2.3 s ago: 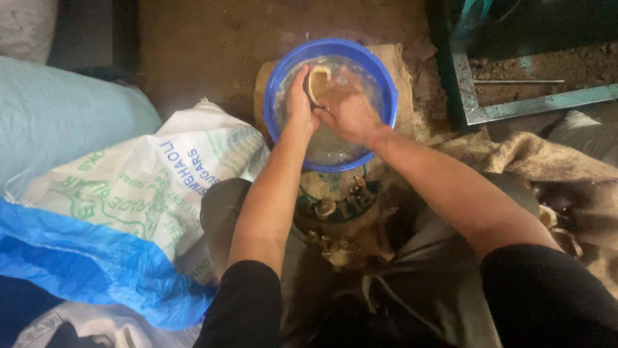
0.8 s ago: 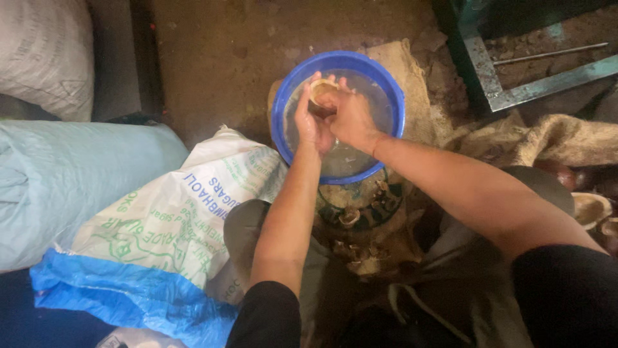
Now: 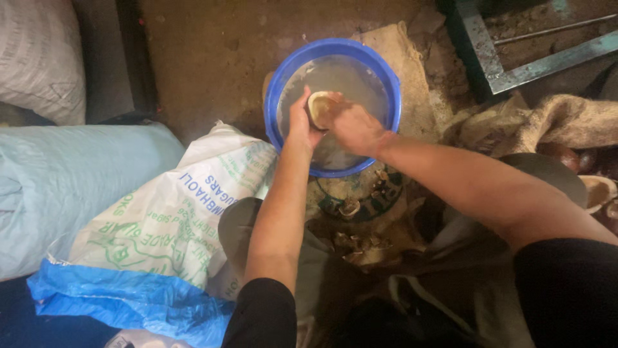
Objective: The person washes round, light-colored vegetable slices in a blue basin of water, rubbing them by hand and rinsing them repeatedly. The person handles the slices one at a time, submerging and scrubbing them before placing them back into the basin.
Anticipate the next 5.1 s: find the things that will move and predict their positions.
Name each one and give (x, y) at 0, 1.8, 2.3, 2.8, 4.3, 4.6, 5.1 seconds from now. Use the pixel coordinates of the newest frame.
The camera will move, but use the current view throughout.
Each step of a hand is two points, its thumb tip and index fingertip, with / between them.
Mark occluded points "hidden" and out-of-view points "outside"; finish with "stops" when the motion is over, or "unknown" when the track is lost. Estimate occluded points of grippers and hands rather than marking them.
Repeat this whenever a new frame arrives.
brown shell half with pale interior: (322, 109) hidden (611, 212) stops
glossy dark brown shell half: hidden hidden hidden hidden (302, 142) (309, 135) (319, 139)
left hand: (304, 87)/(328, 91) (321, 145)/(313, 134) (320, 147)/(313, 140) (358, 139)/(352, 135) (297, 101)/(307, 84) (273, 91)/(309, 81) (302, 103)/(316, 111)
right hand: (334, 127)/(318, 115) (606, 164)/(613, 147) unknown

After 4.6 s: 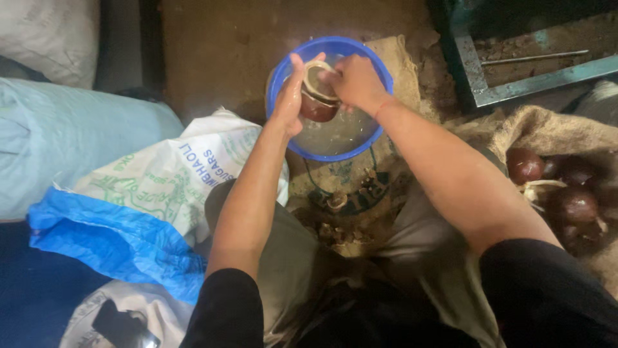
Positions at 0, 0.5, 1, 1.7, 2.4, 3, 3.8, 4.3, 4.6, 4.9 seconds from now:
brown shell half with pale interior: (323, 81) (323, 88) (332, 85) (344, 115) (321, 97) (319, 94) (313, 75) (316, 79) (309, 82) (310, 85)
glossy dark brown shell half: (318, 106) (322, 127) hidden hidden hidden hidden hidden hidden hidden hidden
left hand: (294, 61)/(323, 62) (311, 92)/(322, 104) (309, 85)/(325, 83) (307, 81)/(311, 90) (301, 71)/(313, 74) (298, 67)/(320, 71) (300, 67)/(309, 49) (297, 67)/(313, 53) (280, 60)/(313, 57) (267, 59)/(302, 55)
right hand: (326, 82)/(332, 87) (325, 90)/(321, 74) (326, 81)/(328, 80) (358, 116)/(362, 113) (322, 95)/(317, 99) (321, 86)/(326, 96) (317, 70)/(318, 78) (322, 72)/(320, 83) (320, 74)/(319, 82) (320, 77)/(319, 69)

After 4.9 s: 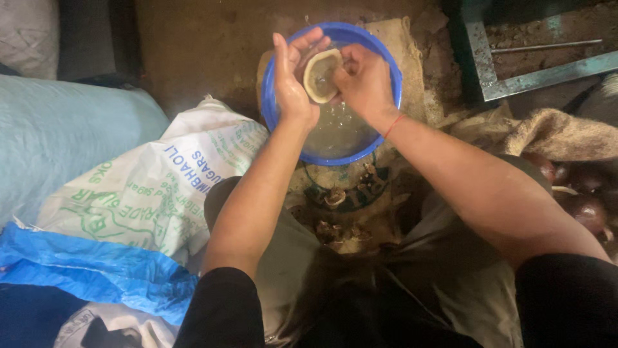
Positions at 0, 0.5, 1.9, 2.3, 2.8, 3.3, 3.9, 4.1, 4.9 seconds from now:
brown shell half with pale interior: (323, 76) (315, 71) (328, 80) (331, 84) (339, 77) (339, 84) (340, 81) (341, 77) (349, 71)
left hand: (272, 43)/(315, 39) (280, 44)/(310, 45) (288, 42)/(332, 48) (292, 42)/(331, 54) (297, 44)/(336, 43) (300, 44)/(340, 55) (301, 39)/(336, 60) (307, 40)/(345, 51) (316, 57)/(343, 38)
right hand: (336, 66)/(334, 56) (324, 67)/(321, 76) (333, 75)/(334, 72) (335, 69)/(342, 77) (346, 70)/(346, 57) (347, 67)/(348, 65) (345, 70)/(345, 70) (346, 66)/(346, 72) (346, 58)/(344, 63)

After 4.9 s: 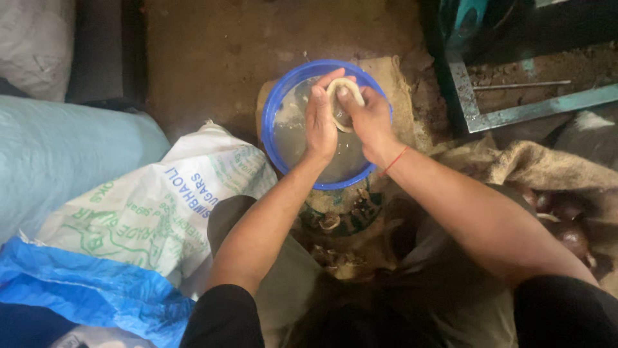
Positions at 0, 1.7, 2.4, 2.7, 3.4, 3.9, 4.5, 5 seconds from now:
brown shell half with pale interior: (344, 104) (326, 107) (332, 118) (341, 122) (335, 118) (337, 110) (336, 118) (334, 124)
left hand: (315, 90)/(340, 75) (299, 80)/(314, 84) (299, 83)/(338, 96) (306, 81)/(347, 103) (302, 84)/(331, 91) (303, 86)/(321, 88) (308, 96)/(322, 95) (304, 89)/(337, 105)
right hand: (342, 93)/(339, 97) (427, 45)/(415, 40) (331, 116)/(339, 117) (337, 116)/(335, 114) (340, 113)/(343, 119) (345, 97)/(343, 104) (341, 114)/(343, 122) (336, 118)/(341, 129)

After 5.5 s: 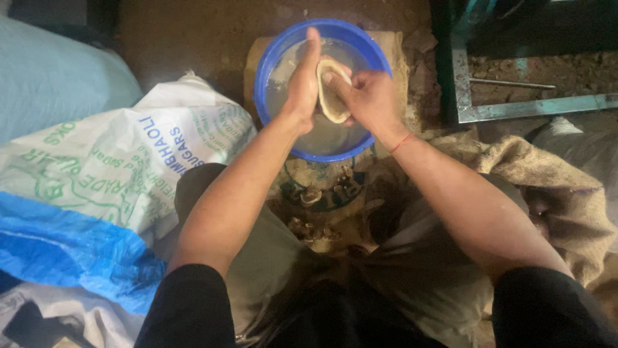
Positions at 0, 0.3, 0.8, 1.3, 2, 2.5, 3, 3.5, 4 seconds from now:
brown shell half with pale interior: (334, 91) (341, 93) (338, 86) (337, 91) (342, 87) (335, 73) (340, 79) (346, 81) (347, 83)
left hand: (305, 37)/(343, 77) (315, 40)/(349, 74) (307, 42)/(337, 61) (310, 40)/(336, 66) (334, 46)/(362, 43) (312, 39)/(347, 35) (311, 42)/(351, 46) (320, 44)/(357, 49) (321, 41)/(365, 55)
right hand: (333, 82)/(346, 100) (340, 83)/(343, 91) (342, 73)/(341, 88) (343, 83)/(351, 85) (349, 76)/(351, 70) (341, 91)/(340, 95) (338, 80)/(334, 85) (336, 83)/(333, 87) (335, 87)/(339, 84)

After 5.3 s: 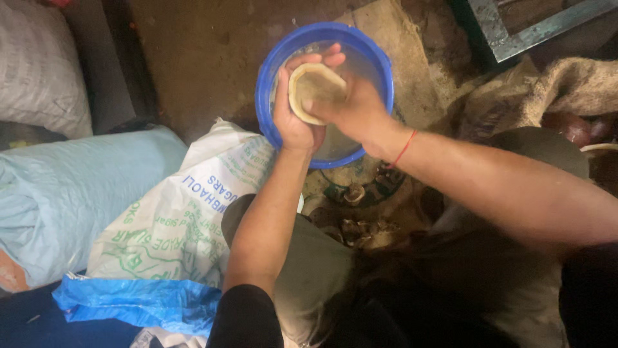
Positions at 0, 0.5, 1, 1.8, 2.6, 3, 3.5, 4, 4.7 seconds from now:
brown shell half with pale interior: (317, 93) (316, 91) (313, 90) (321, 97) (315, 111) (316, 103) (319, 87) (335, 88) (358, 139)
left hand: (279, 70)/(315, 59) (279, 73)/(310, 60) (274, 72)/(303, 59) (272, 70)/(317, 65) (262, 66)/(333, 87) (265, 69)/(325, 75) (279, 75)/(307, 58) (303, 77)/(321, 63) (343, 142)/(341, 135)
right hand: (307, 99)/(311, 77) (312, 84)/(325, 69) (324, 88)/(335, 66) (319, 83)/(337, 50) (311, 100)/(321, 55) (321, 90)/(332, 48) (318, 85)/(326, 74) (331, 80)/(341, 74) (354, 112)/(362, 110)

